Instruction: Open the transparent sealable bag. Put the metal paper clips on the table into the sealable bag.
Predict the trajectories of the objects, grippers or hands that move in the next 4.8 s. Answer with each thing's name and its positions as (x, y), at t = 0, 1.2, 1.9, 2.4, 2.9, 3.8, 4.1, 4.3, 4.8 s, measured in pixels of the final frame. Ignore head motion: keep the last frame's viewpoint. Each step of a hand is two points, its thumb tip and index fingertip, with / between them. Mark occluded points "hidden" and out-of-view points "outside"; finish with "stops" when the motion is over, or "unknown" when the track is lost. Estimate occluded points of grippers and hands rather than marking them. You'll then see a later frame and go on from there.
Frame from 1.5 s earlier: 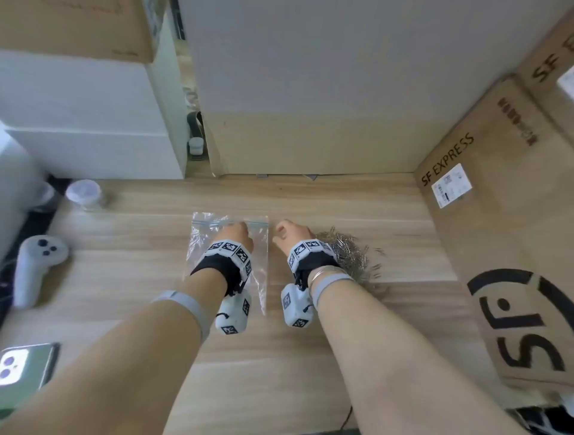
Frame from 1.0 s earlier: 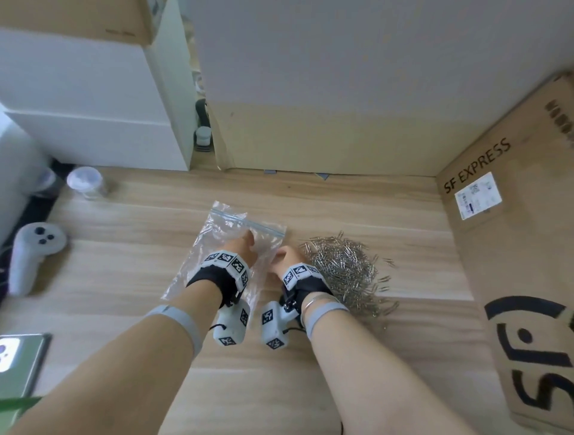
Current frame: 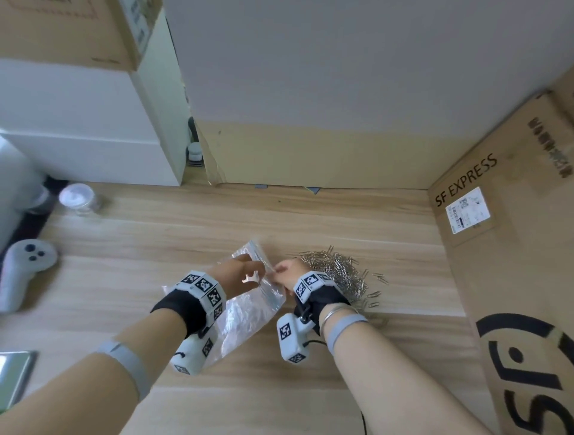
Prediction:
transparent zip bag: (240, 300) (252, 281) (258, 280) (250, 279) (249, 278) (260, 271) stops
pile of metal paper clips: (339, 280) (324, 285) (324, 285) (331, 282) (331, 282) (318, 287) (321, 287) stops
left hand: (257, 283)/(259, 278) (265, 300)/(264, 265) (272, 295)/(262, 278) (270, 295)/(265, 290) (254, 295)/(250, 287) (248, 288)/(242, 282) (253, 287)/(249, 280) (257, 291)/(259, 284) (265, 287)/(265, 275)
right hand: (267, 276)/(269, 278) (316, 293)/(319, 267) (324, 280)/(324, 273) (279, 271)/(275, 264) (287, 274)/(296, 263) (305, 284)/(310, 248) (301, 297)/(299, 270) (314, 285)/(305, 275) (323, 273)/(317, 271)

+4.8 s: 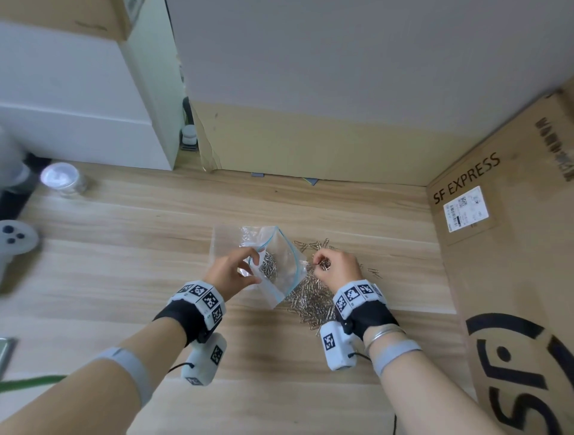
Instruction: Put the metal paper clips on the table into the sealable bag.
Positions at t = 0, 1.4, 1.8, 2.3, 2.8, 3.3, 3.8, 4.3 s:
pile of metal paper clips: (317, 285) (318, 289) (315, 287) (318, 290) (328, 277) (316, 285) (319, 291) (317, 291)
left hand: (259, 279)/(259, 268) (264, 281)/(263, 269) (260, 281)/(258, 269) (259, 282)/(258, 269) (263, 284)/(263, 248) (258, 281)/(256, 247) (262, 279)/(263, 245) (263, 280)/(265, 245)
right hand: (318, 267)/(313, 265) (302, 311)/(324, 272) (307, 301)/(308, 281) (317, 283)/(314, 283) (271, 259)/(270, 257) (324, 246)/(320, 234) (336, 276)/(330, 261) (341, 286)/(334, 277)

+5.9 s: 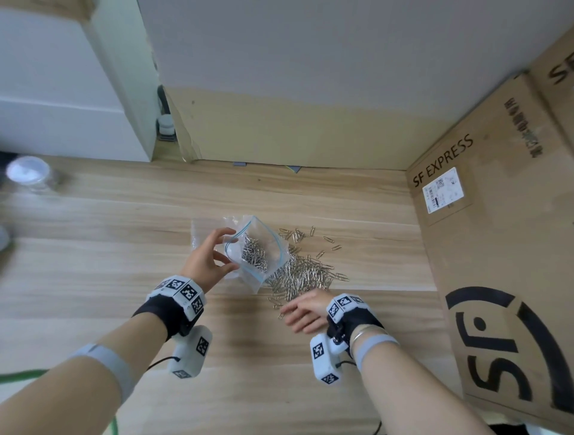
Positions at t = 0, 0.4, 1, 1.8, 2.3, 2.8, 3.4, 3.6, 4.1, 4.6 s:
transparent zip bag: (244, 251) (241, 251) (241, 249) (233, 249) (240, 250) (228, 252) stops
pile of metal paper clips: (302, 274) (298, 264) (297, 266) (303, 258) (290, 279) (289, 279) (289, 280) (289, 280) (281, 283) (281, 283)
left hand: (238, 267)/(237, 235) (236, 268)/(234, 235) (237, 267)/(236, 234) (241, 266)/(240, 235) (228, 266)/(226, 256) (217, 267)/(211, 260) (229, 278)/(216, 258) (232, 277)/(221, 257) stops
right hand: (297, 307)/(280, 312) (288, 278)/(303, 241) (291, 270)/(285, 254) (248, 251)/(242, 246) (289, 243)/(279, 224) (272, 280)/(261, 251) (280, 277)/(273, 269) (286, 273)/(277, 266) (265, 240)/(257, 238) (305, 255)/(301, 239)

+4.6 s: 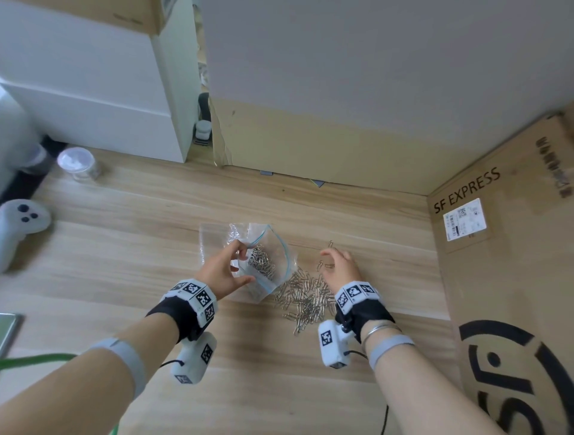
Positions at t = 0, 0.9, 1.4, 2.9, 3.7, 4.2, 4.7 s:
pile of metal paper clips: (306, 295) (300, 296) (298, 297) (292, 301) (301, 302) (301, 302) (310, 303)
left hand: (253, 277)/(242, 260) (252, 280)/(241, 264) (251, 279)/(240, 262) (242, 281)/(233, 265) (248, 280)/(244, 257) stops
right hand: (323, 268)/(320, 253) (295, 318)/(294, 278) (303, 295)/(296, 287) (288, 326)/(271, 296) (300, 259)/(294, 260) (297, 246)/(291, 242) (337, 287)/(323, 273)

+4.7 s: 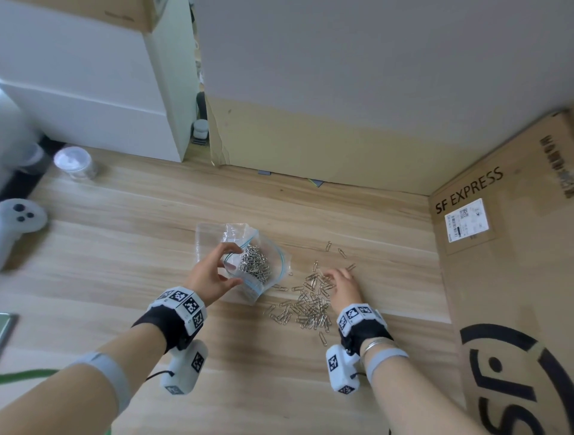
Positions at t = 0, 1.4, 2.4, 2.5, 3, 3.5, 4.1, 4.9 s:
pile of metal paper clips: (307, 305) (305, 286) (301, 283) (302, 291) (314, 291) stops
left hand: (244, 280)/(243, 253) (233, 281)/(230, 251) (231, 278)/(233, 247) (232, 277)/(232, 248) (236, 276)/(234, 249) (239, 274)/(238, 247) (240, 273)/(240, 244) (248, 277)/(251, 246)
right hand: (335, 289)/(321, 274) (304, 297)/(291, 284) (291, 251)/(283, 258) (295, 259)/(289, 269) (344, 243)/(340, 238) (348, 262)/(339, 260) (334, 260)/(320, 262) (306, 313)/(311, 261)

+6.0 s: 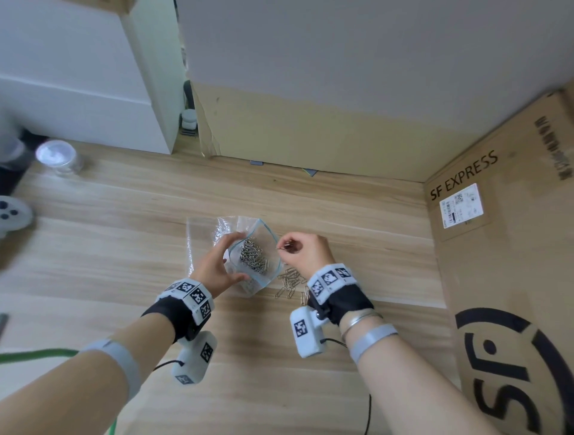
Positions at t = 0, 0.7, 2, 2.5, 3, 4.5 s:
pile of metal paper clips: (291, 278) (308, 289) (294, 281) (297, 284) (293, 285) (299, 291)
right hand: (280, 253)/(276, 249) (345, 285)/(343, 278) (291, 257)/(286, 255) (293, 283)/(300, 256) (290, 290)/(289, 276) (296, 274)/(298, 258)

